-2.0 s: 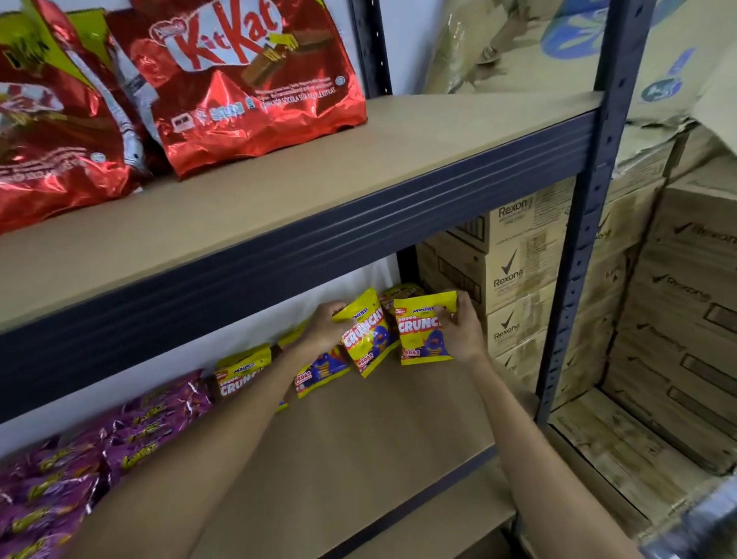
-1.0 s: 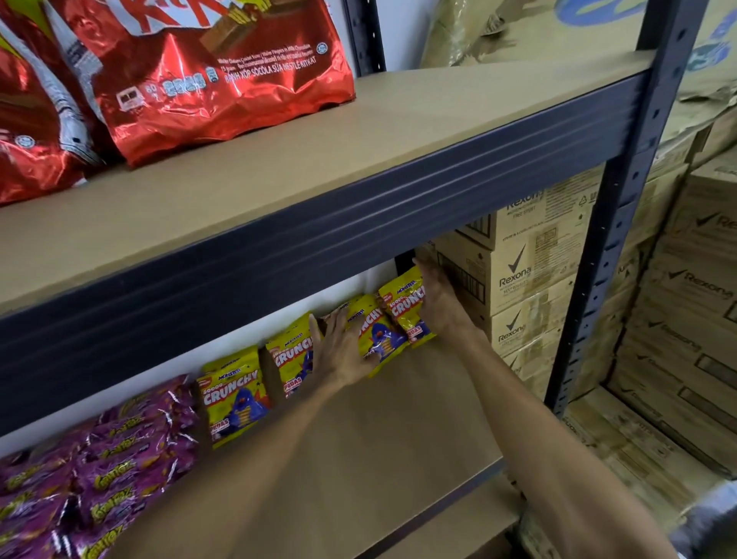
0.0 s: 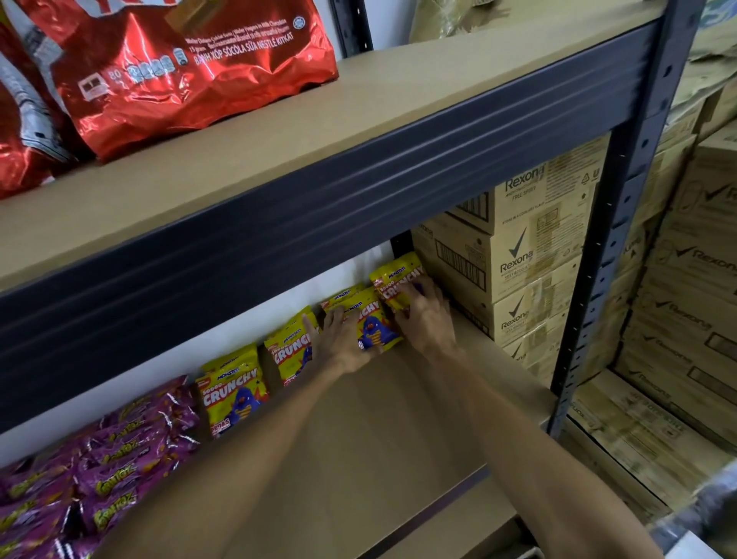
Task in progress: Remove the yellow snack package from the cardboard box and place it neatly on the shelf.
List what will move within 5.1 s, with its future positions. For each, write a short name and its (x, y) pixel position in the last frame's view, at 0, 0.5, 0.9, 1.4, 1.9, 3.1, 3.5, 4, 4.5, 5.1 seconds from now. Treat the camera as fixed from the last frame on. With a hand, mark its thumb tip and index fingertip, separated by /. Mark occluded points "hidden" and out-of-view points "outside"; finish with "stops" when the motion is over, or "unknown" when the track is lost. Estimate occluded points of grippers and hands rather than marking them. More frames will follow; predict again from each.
yellow Crunchy snack packet: (401, 285) (405, 288) (404, 289) (405, 290) (412, 301) stops
left hand: (384, 344)/(358, 306) (378, 339)/(370, 301) (385, 342)/(378, 309) (367, 344)/(360, 326) (261, 461)/(253, 500) outside outside outside outside outside
right hand: (398, 316)/(401, 289) (396, 323)/(403, 299) (397, 321)/(404, 299) (388, 329)/(401, 302) (289, 452)/(307, 453) outside outside outside outside outside

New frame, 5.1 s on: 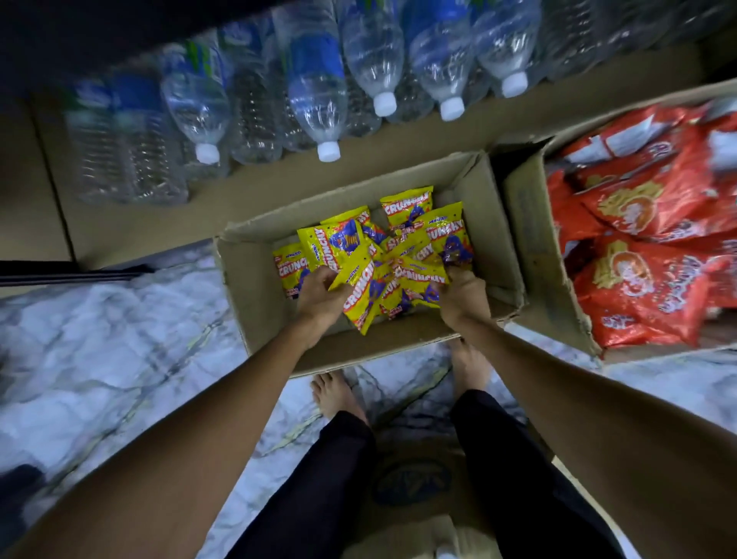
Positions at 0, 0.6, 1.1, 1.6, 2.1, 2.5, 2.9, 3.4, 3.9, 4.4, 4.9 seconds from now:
yellow Crunchy snack packet: (358, 286) (286, 348) hidden hidden hidden hidden hidden hidden hidden hidden hidden
yellow Crunchy snack packet: (419, 282) (526, 329) hidden hidden hidden hidden hidden hidden hidden hidden hidden
left hand: (350, 289)/(346, 289) (268, 304)/(262, 280) unknown
right hand: (435, 282)/(442, 277) (504, 274)/(509, 293) unknown

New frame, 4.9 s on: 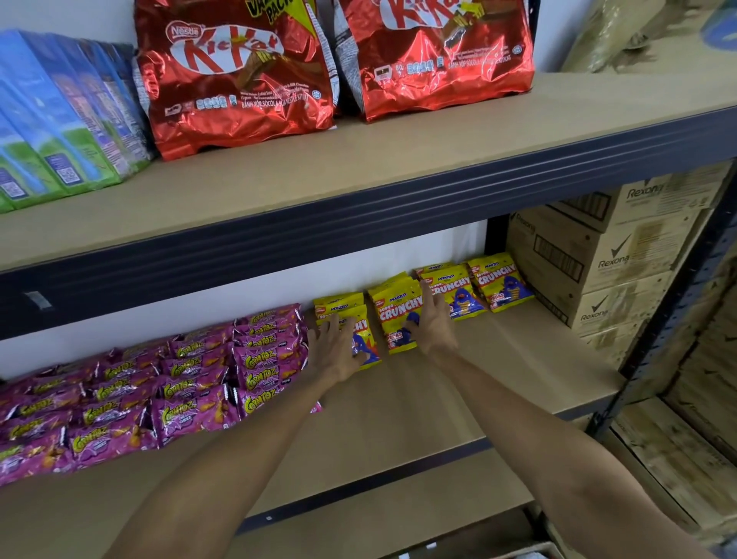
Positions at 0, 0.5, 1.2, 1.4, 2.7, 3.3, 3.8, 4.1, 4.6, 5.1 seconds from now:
left hand: (368, 353)/(353, 320) (368, 355)/(353, 321) (366, 350)/(355, 317) (362, 343)/(354, 314) outside outside outside outside outside outside
right hand: (406, 325)/(423, 284) (391, 339)/(403, 321) (395, 337)/(401, 322) (397, 340)/(402, 322) outside outside outside outside unknown

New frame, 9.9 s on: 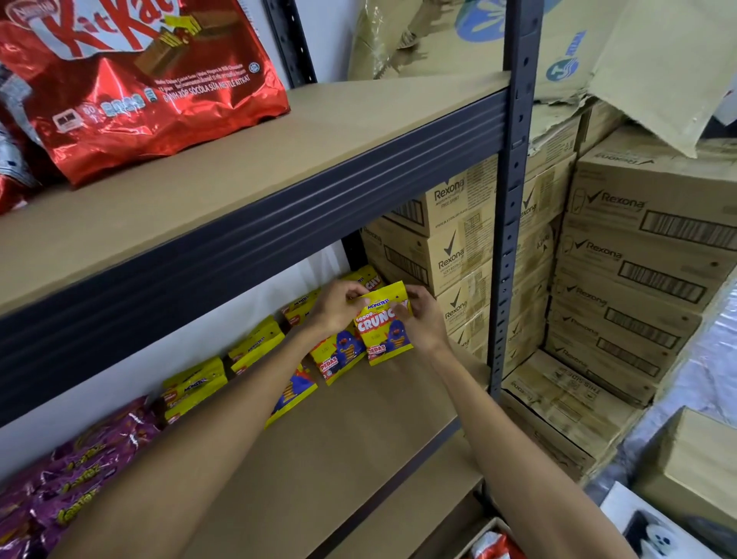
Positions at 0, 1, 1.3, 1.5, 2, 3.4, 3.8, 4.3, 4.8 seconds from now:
yellow Crunchy snack packet: (336, 350) (340, 343) (338, 340) (337, 336) (334, 334) (330, 342) stops
yellow Crunchy snack packet: (383, 323) (378, 304) (376, 303) (375, 302) (376, 303) (377, 312) stops
left hand: (367, 299)/(367, 294) (343, 314)/(335, 308) (353, 341)/(336, 319) (353, 341)/(336, 328) (354, 353)/(342, 348) outside outside outside outside
right hand: (391, 302)/(399, 292) (377, 332)/(400, 296) (377, 329)/(387, 308) (377, 327)/(386, 308) (377, 330)/(380, 319) outside outside outside outside

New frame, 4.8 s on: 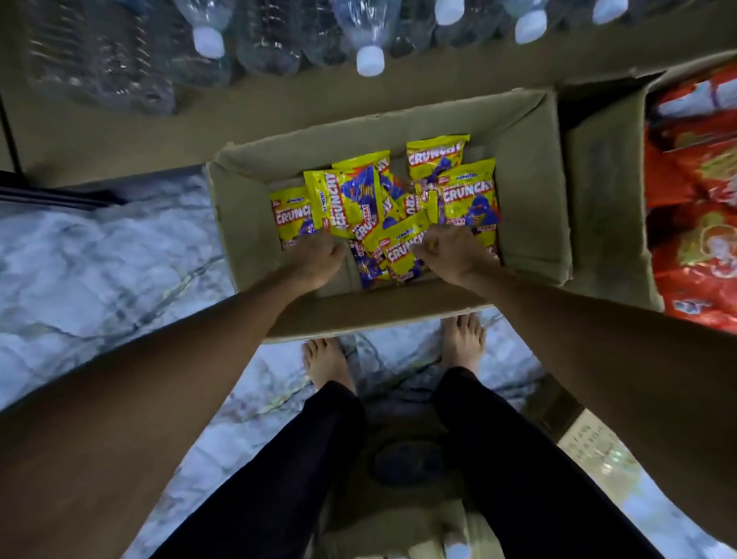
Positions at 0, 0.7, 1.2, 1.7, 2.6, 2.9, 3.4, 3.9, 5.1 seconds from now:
yellow Crunchy snack packet: (329, 203) (343, 210) (331, 234) hidden hidden hidden hidden hidden hidden
yellow Crunchy snack packet: (402, 248) (399, 250) (442, 243) hidden hidden hidden hidden hidden hidden
left hand: (342, 239)/(334, 257) (339, 209)/(332, 220) (317, 239)/(309, 218) unknown
right hand: (411, 245)/(427, 250) (403, 248)/(428, 224) (439, 241)/(462, 267) unknown

